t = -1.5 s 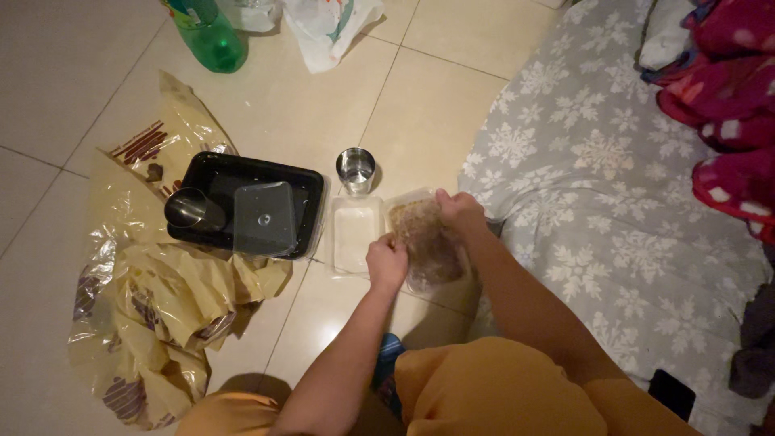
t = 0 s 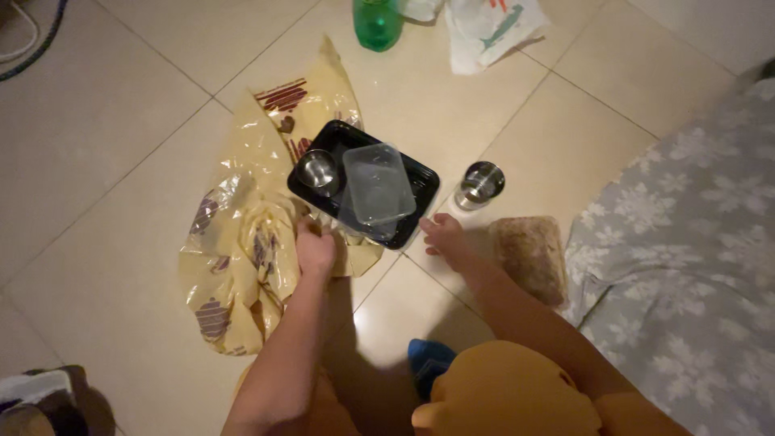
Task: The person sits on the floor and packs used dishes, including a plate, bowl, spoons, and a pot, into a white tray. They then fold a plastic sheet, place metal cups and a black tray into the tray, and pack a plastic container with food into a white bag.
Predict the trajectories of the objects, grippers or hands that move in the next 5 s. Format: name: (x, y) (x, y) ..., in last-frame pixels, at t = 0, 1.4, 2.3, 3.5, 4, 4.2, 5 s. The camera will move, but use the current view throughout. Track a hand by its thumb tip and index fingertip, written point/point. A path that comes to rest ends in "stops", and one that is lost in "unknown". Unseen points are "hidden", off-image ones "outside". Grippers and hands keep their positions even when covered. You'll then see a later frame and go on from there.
black plastic tray: (364, 184) (352, 171) (97, 264) outside outside outside outside
steel cup: (320, 172) (320, 172) (320, 172) outside outside outside outside
left hand: (327, 227)/(316, 223) (315, 208)/(316, 203) (124, 324)/(110, 318) outside outside outside outside
right hand: (424, 218)/(433, 218) (410, 213)/(412, 199) (242, 241)/(216, 216) (39, 401)/(3, 380) (8, 378)/outside (14, 376)/outside (1, 392)/outside

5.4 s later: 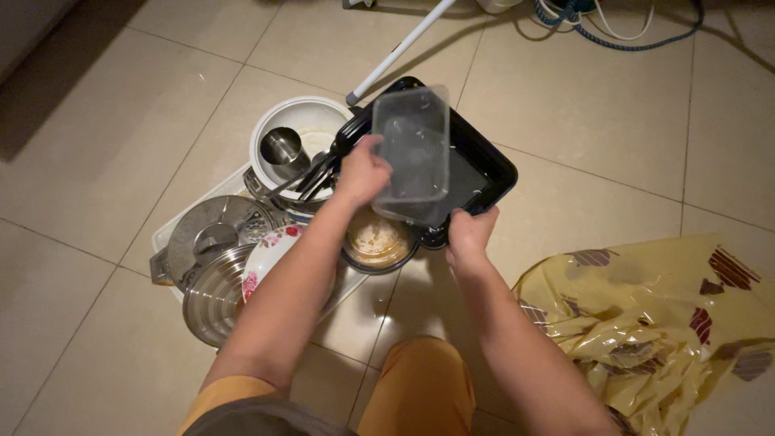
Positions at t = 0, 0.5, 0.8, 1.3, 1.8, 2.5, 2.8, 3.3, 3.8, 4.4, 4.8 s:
black plastic tray: (426, 162) (449, 159) (443, 165) (421, 159) (424, 156) (383, 143) (371, 142) (321, 150) (319, 147) (315, 125) (300, 125)
steel cup: (285, 151) (285, 151) (285, 151) (285, 151) (285, 151) (279, 155) (260, 125) (304, 163) (284, 147) stops
empty clear plastic container: (411, 144) (356, 116) (400, 123) (474, 137) (435, 153) (288, 131) stops
clear plastic lid: (409, 176) (380, 145) (394, 154) (480, 110) (442, 172) (310, 135) stops
left hand: (386, 169)/(379, 139) (334, 145)/(330, 126) (367, 136)/(368, 132) (444, 145)/(447, 142) (412, 165)/(390, 139) (285, 163)/(278, 161) (265, 122)/(246, 133) (305, 133)/(279, 133) (275, 129)/(261, 119) (287, 205)/(285, 208) (265, 161)/(243, 150)
right hand: (458, 210)/(480, 197) (465, 211)/(484, 197) (461, 211)/(485, 200) (456, 212)/(477, 196) (453, 209)/(466, 191) (411, 189)/(423, 169) (398, 184)/(414, 165) (359, 189)/(359, 194) (365, 196)/(364, 187) (341, 179)/(340, 177) (316, 178)/(320, 190)

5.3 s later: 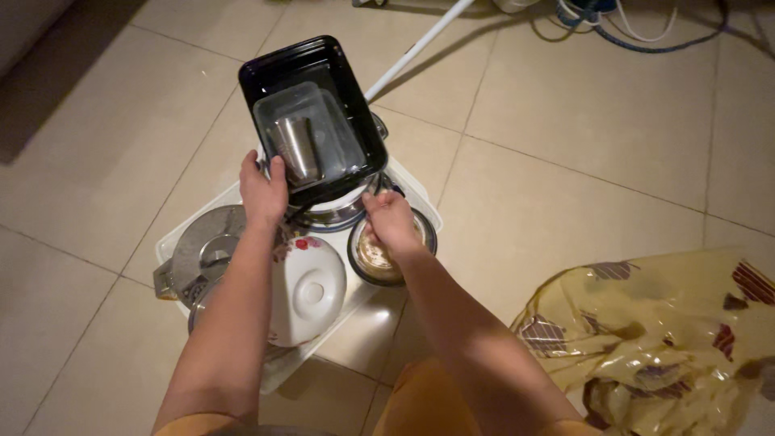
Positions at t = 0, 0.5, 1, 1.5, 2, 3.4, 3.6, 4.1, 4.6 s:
left hand: (277, 159)/(250, 152) (342, 186)/(311, 160) (474, 233)/(451, 197) (641, 367)/(650, 315) outside/(760, 412) outside outside outside outside
right hand: (366, 194)/(372, 207) (416, 223)/(439, 201) (538, 238)/(574, 201) (737, 367)/outside outside outside outside outside outside

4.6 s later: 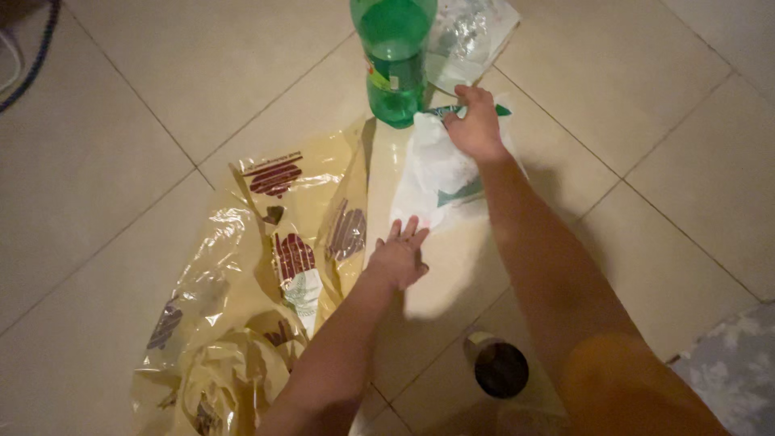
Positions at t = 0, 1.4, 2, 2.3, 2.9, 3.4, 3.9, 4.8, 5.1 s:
clear container of brown food: outside outside outside outside outside (528, 380) (558, 403) (480, 424) (473, 420)
white printed plastic bag: (454, 170) (448, 230) outside stops
white printed plastic bag: (470, 42) (497, 123) (498, 231) (464, 297) (441, 343) (421, 364) (396, 403) outside outside
left hand: (424, 271)/(424, 229) (413, 288)/(416, 248) (420, 315)/(414, 298) (499, 358)/(478, 310) (411, 400)/(411, 389) (392, 420)/(407, 409) outside/(416, 414) outside outside
right hand: (446, 122)/(455, 96) (471, 233)/(471, 207) (507, 335)/(501, 306) (478, 434)/(473, 402) outside outside outside outside outside

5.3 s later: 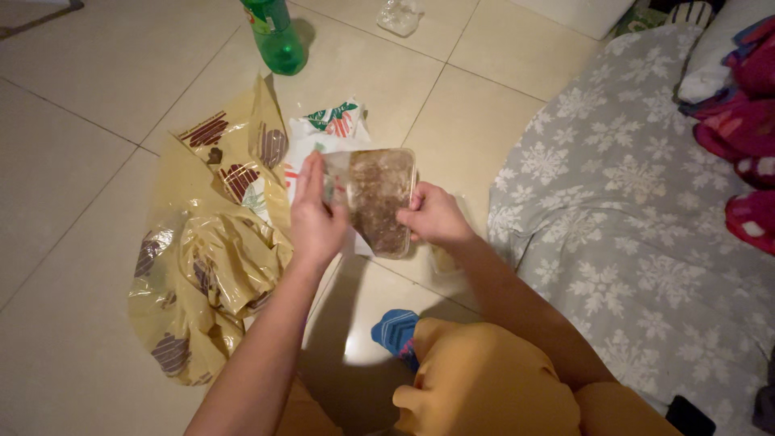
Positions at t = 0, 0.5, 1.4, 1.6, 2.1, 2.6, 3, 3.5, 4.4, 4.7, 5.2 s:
clear container of yellow food pieces: (451, 251) (451, 251) (451, 251) (451, 251) (451, 251) (451, 251) (437, 221) (438, 223) (389, 153) (325, 166) (332, 199)
white printed plastic bag: (329, 124) (329, 124) (329, 124) (329, 124) (329, 124) (329, 124) (329, 124) (339, 132) (299, 116) (274, 179) (279, 181)
white printed plastic bag: (325, 188) (324, 187) (367, 148) (392, 171) (358, 221) (344, 254) (348, 254) (366, 278) stops
left hand: (337, 190)/(317, 153) (378, 216)/(373, 165) (345, 206)/(327, 199) (380, 232)/(366, 209) (293, 204)/(315, 200) (305, 273)/(317, 264) (312, 267)/(300, 262) (345, 216)/(344, 196) (290, 155)/(292, 125) (336, 182)/(335, 165) (323, 190)/(338, 157)
right hand: (401, 214)/(416, 211) (377, 213)/(385, 210) (381, 165)/(384, 155) (387, 164)/(390, 164) (379, 201)/(374, 192) (440, 195)/(443, 195) (461, 225)/(469, 228) (456, 234)/(460, 239) (439, 193)/(447, 191) (409, 188)/(413, 190) (398, 195)/(406, 201)

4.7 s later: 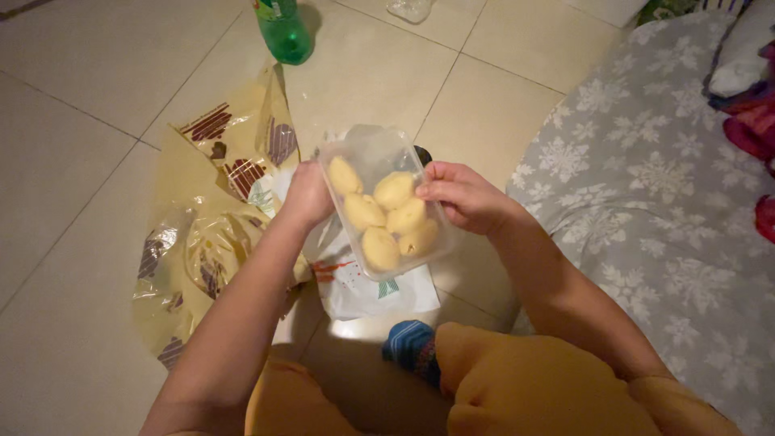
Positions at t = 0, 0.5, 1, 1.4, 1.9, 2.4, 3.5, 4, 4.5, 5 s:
clear container of yellow food pieces: (387, 203) (387, 208) (382, 222) (377, 242) (385, 229) (383, 217) hidden hidden hidden hidden
white printed plastic bag: (297, 188) (304, 202) (303, 212) (270, 211) (327, 228) (314, 214) (308, 332) (342, 296) (359, 257) (350, 254)
left hand: (347, 180)/(347, 162) (335, 189)/(352, 154) (322, 196)/(333, 152) (330, 200)/(339, 153) (324, 222)/(345, 177) (381, 234)/(382, 187) (306, 258)/(320, 252) (323, 266)/(294, 250) (403, 253)/(411, 243) (384, 248)/(396, 241)
right hand: (425, 190)/(429, 192) (413, 197)/(420, 202) (402, 208)/(411, 209) (391, 222)/(407, 223) (400, 207)/(409, 209) (394, 193)/(399, 201) (380, 242)/(375, 246) (426, 250)/(426, 254) (426, 256)/(429, 256) (426, 232)/(429, 229)

